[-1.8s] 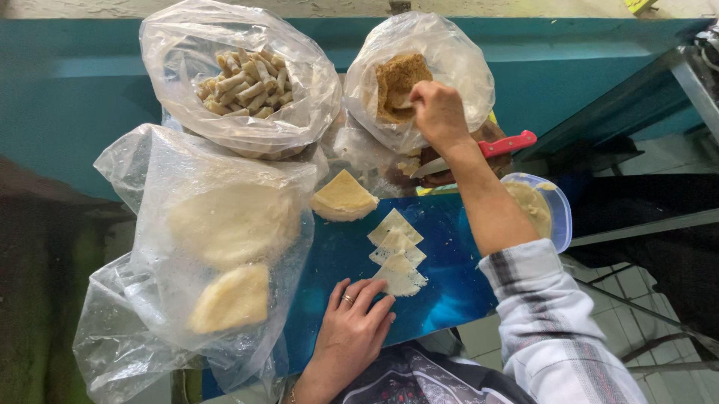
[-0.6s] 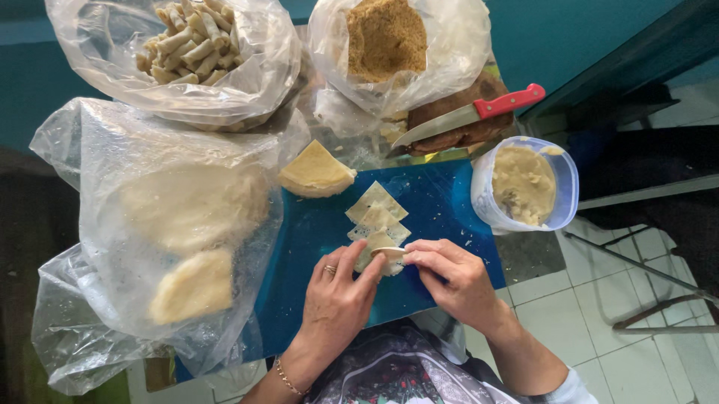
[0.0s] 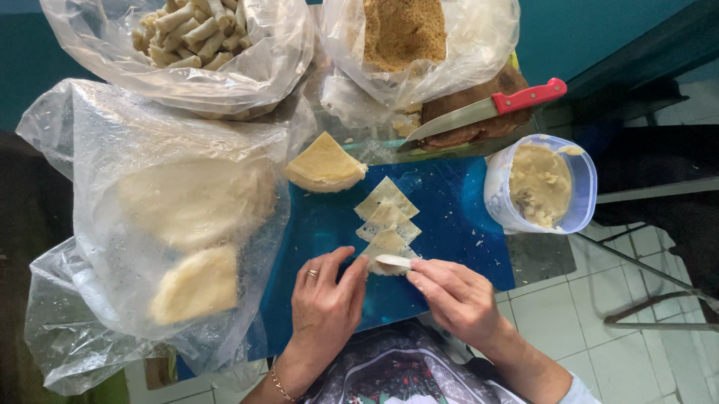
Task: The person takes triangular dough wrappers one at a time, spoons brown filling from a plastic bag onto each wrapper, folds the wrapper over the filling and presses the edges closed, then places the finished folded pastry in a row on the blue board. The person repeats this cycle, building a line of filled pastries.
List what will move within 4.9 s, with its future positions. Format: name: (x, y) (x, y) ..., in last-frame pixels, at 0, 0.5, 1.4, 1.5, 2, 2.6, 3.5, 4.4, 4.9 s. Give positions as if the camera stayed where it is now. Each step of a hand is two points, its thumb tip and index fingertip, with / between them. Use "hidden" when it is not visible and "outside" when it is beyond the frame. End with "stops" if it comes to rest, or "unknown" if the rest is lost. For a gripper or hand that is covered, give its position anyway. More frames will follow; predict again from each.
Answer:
small white plastic spoon: (398, 261) (439, 127) (408, 55) stops
triangular dough wrapper: (389, 254) (392, 253) (388, 247) (386, 246) (386, 247) (387, 267) (388, 271) (393, 265) (398, 261)
left hand: (361, 277)/(362, 257) (363, 268)/(360, 250) (361, 259)/(357, 256) (364, 260)/(361, 256) (371, 273)/(378, 256) (377, 285)/(383, 279) (383, 285)/(381, 284) (377, 279)/(386, 267) (382, 273)/(387, 261)
right hand: (426, 284)/(415, 271) (483, 155)/(466, 138) (408, 258)/(419, 247) (406, 256)/(414, 248) (393, 274)/(392, 252) (394, 281)/(397, 275) (394, 280)/(399, 274) (407, 277)/(398, 265) (400, 278)/(399, 260)

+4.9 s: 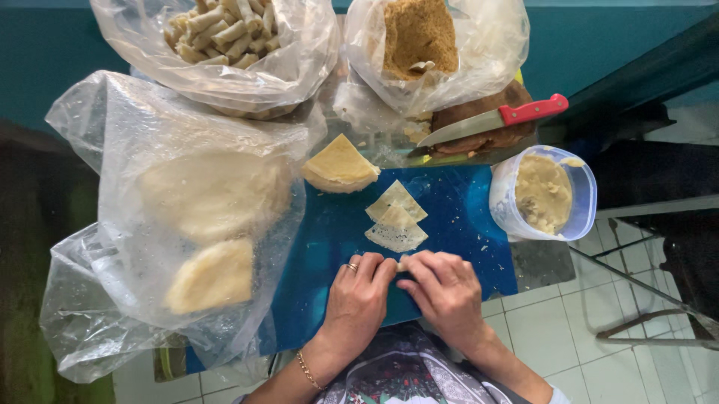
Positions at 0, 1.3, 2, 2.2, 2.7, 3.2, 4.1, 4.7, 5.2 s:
torn dough wrapper scrap: hidden (421, 130) (422, 130) (415, 133) (422, 143) (408, 225) (426, 186) (469, 190) (415, 118)
left hand: (385, 277)/(391, 264) (385, 269)/(385, 243) (388, 269)/(387, 241) (389, 270)/(388, 242) (381, 260)/(383, 244) (388, 250)/(388, 232) (412, 209)/(411, 205) (390, 180)/(391, 172) (376, 195)/(375, 173)
right hand: (403, 283)/(403, 264) (446, 59)/(444, 59) (439, 114)/(439, 116) (434, 114)/(436, 116) (437, 141)/(436, 142) (425, 209)/(420, 207) (433, 172)/(433, 167) (468, 176)/(469, 170) (425, 104)/(413, 96)

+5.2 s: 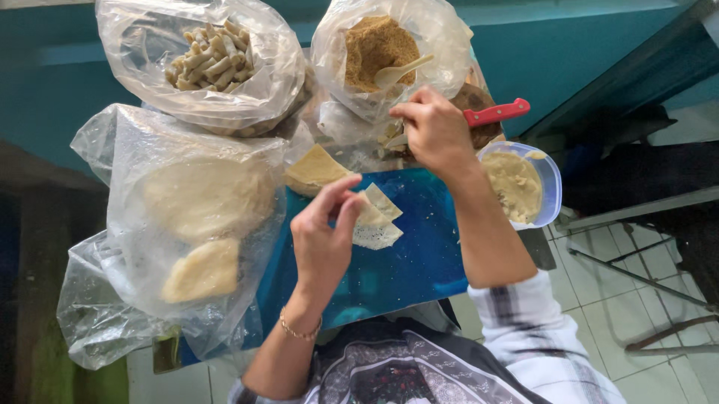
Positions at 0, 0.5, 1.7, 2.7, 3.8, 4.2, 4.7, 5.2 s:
small white plastic spoon: (397, 73) (397, 73) (397, 73) (403, 90) (394, 223) (411, 79) (394, 70) (394, 70)
left hand: (357, 200)/(355, 180) (365, 234)/(365, 230) (367, 241)/(366, 236) (359, 262)/(356, 256) (349, 256)/(353, 240) (360, 249)/(354, 233) (361, 237)/(353, 235) (368, 249)/(363, 239)
right hand: (402, 117)/(390, 111) (403, 118)/(406, 113) (426, 84)/(428, 76) (429, 93)/(428, 100) (421, 224)/(419, 215) (436, 71)/(440, 78) (407, 239)/(417, 230) (396, 245)/(400, 236)

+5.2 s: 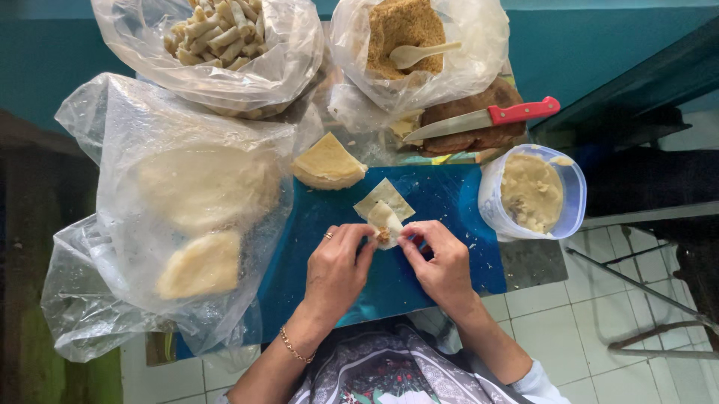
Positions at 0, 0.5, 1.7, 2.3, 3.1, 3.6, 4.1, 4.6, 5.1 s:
triangular dough wrapper: (384, 228) (384, 230) (388, 262) (386, 271) (387, 267) stops
left hand: (372, 243)/(368, 233) (373, 255)/(377, 239) (383, 272)/(377, 269) (378, 290)/(382, 283) (377, 277)/(379, 272) stops
right hand: (401, 240)/(406, 232) (394, 259)/(395, 239) (398, 276)/(396, 268) (393, 283)/(399, 277) (445, 257)/(448, 239) (502, 229)/(506, 215) (517, 240)/(531, 227) (524, 243)/(533, 222) (474, 238)/(477, 224)

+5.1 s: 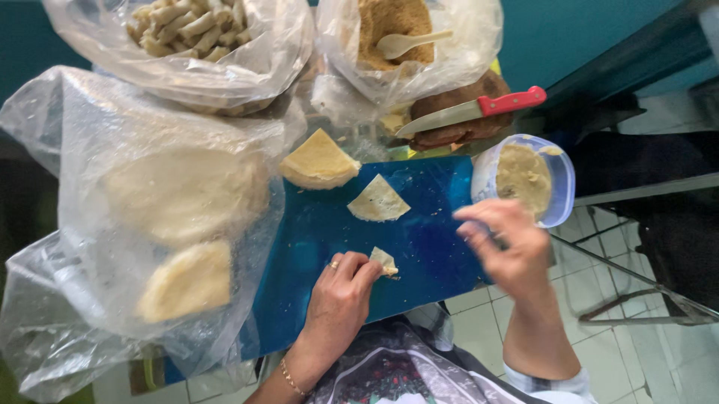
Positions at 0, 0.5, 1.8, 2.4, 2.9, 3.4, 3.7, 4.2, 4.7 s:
triangular dough wrapper: (383, 264) (384, 264) (388, 269) (384, 263) (382, 264) (375, 263) (375, 263) (367, 254) hidden
left hand: (374, 276)/(377, 270) (377, 276)/(377, 271) (374, 282)/(380, 274) (375, 278)/(380, 273) (376, 272)/(376, 269) (372, 282)/(376, 272) (365, 267)/(367, 262) (357, 258)/(359, 241) (347, 261)/(352, 246)
right hand: (466, 230)/(469, 216) (559, 164)/(567, 161) (393, 271)/(380, 256) (520, 209)/(530, 192) (433, 263)/(433, 267) (381, 270)/(386, 262) (389, 278)/(380, 265) (378, 273)/(372, 244) (317, 54)/(267, 6)

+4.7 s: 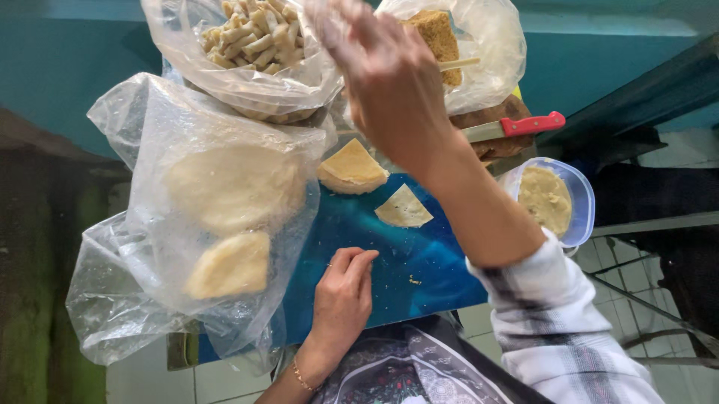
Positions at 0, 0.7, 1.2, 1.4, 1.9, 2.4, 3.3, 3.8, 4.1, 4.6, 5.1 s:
small white plastic spoon: (452, 65) (452, 65) (452, 65) (452, 65) (452, 65) (452, 65) (452, 65) (452, 65) (452, 65) (452, 65) (421, 71)
left hand: (367, 267)/(373, 253) (365, 248)/(379, 213) (361, 257)/(380, 222) (365, 258)/(382, 223) (376, 258)/(388, 226) stops
right hand: (359, 71)/(323, 30) (545, 187)/(547, 170) (524, 246)/(528, 235) (529, 246)/(546, 237) (421, 216)/(400, 190) (507, 244)/(531, 216) (548, 250)/(541, 231) (448, 301)/(409, 280) (437, 250)/(413, 219) (457, 115)/(459, 91) (433, 60)/(438, 65)

